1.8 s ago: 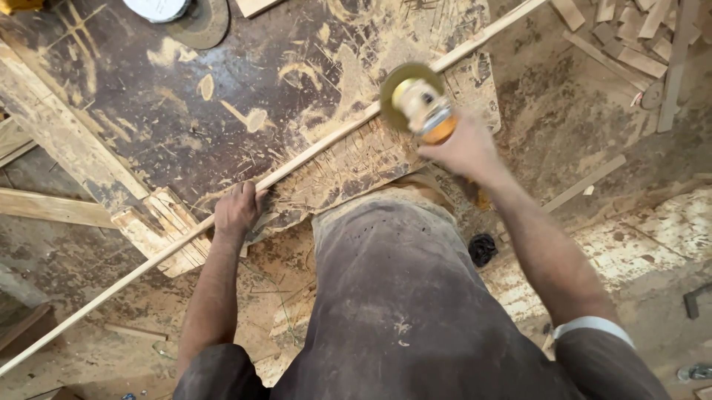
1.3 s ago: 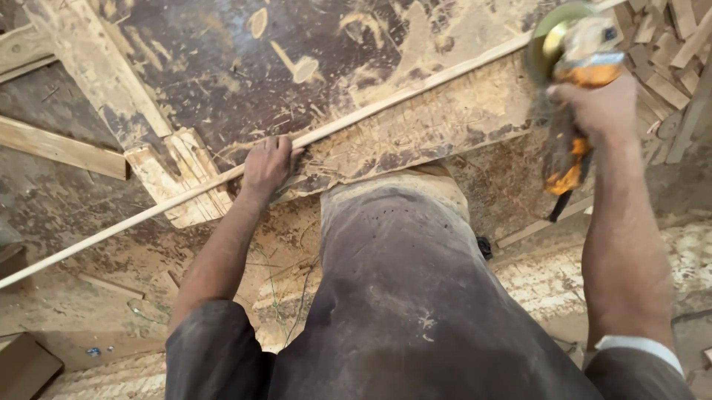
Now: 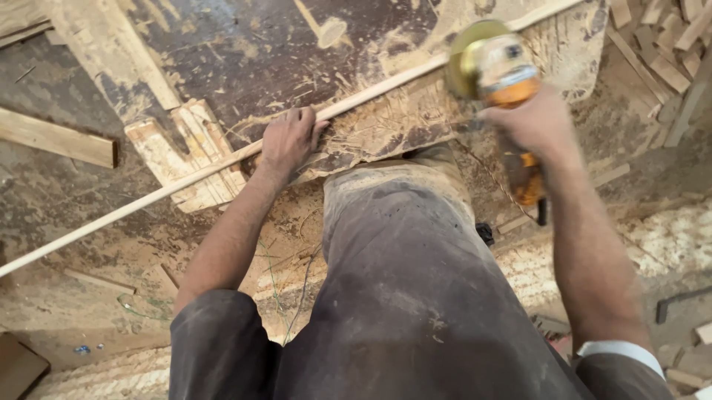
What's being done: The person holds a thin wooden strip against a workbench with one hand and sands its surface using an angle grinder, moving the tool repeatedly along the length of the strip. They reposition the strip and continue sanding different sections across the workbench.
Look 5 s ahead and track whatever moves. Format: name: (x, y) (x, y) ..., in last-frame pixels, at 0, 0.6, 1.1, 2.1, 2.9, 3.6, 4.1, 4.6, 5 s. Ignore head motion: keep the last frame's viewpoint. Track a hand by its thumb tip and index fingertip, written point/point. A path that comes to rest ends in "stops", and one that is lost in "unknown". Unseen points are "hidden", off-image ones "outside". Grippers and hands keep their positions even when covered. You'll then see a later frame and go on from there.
orange angle grinder: (512, 100) (443, 124) (672, 35) (478, 116) (578, 82) (479, 112) (543, 93) (537, 101) (453, 126)
right hand: (486, 119)/(502, 100) (427, 150)/(456, 117) (644, 32)/(664, 21) (455, 143)/(481, 114) (546, 93)/(569, 73) (459, 136)/(492, 105) (515, 114)/(536, 96) (508, 114)/(528, 100) (437, 153)/(462, 124)

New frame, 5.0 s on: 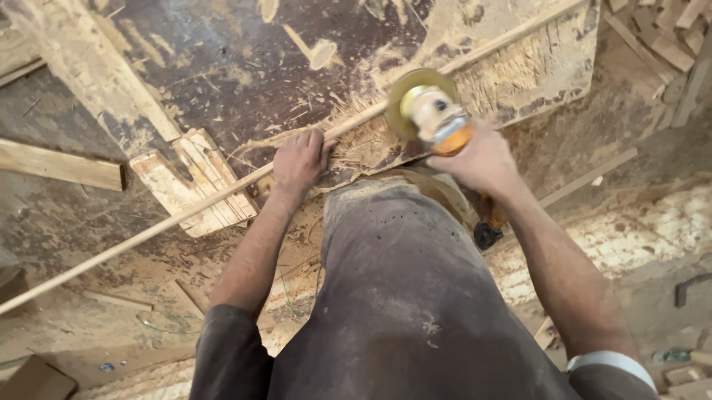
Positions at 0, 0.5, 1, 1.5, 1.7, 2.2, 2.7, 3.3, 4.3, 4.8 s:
long thin wooden strip: (339, 130) (338, 131) (323, 134) (310, 136) (309, 136) (314, 134) (314, 132) (314, 129) (335, 122) (358, 118)
orange angle grinder: (449, 136) (620, 61) (603, 67) (584, 66) (592, 66) (621, 46) outside (598, 52) (691, 127) (559, 92)
left hand: (332, 142)/(317, 138) (331, 141)/(316, 136) (314, 146)/(298, 144) (297, 147)/(286, 148) (298, 145)/(286, 148) (304, 143)/(288, 146) (303, 142)/(291, 143) (298, 141)/(291, 138) (413, 89)/(397, 84) (371, 119)/(350, 126)
right hand: (436, 163)/(458, 132) (582, 68)/(605, 54) (572, 90)/(597, 68) (564, 94)/(592, 63) (571, 90)/(602, 61) (598, 79)/(618, 59) outside (569, 81)/(604, 54) (669, 122)/(688, 104) (536, 115)/(559, 88)

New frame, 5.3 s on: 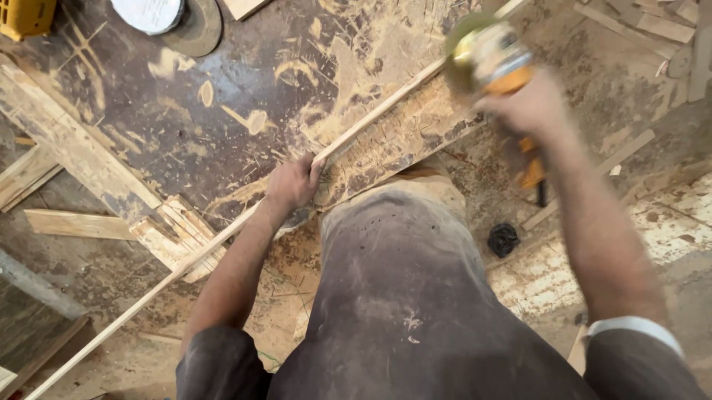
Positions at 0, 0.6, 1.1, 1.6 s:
left hand: (321, 159)/(312, 166) (316, 159)/(309, 173) (305, 172)/(292, 181) (296, 175)/(285, 188)
right hand: (481, 108)/(499, 88) (483, 101)/(498, 84) (487, 115)/(500, 97) (495, 111)/(523, 82)

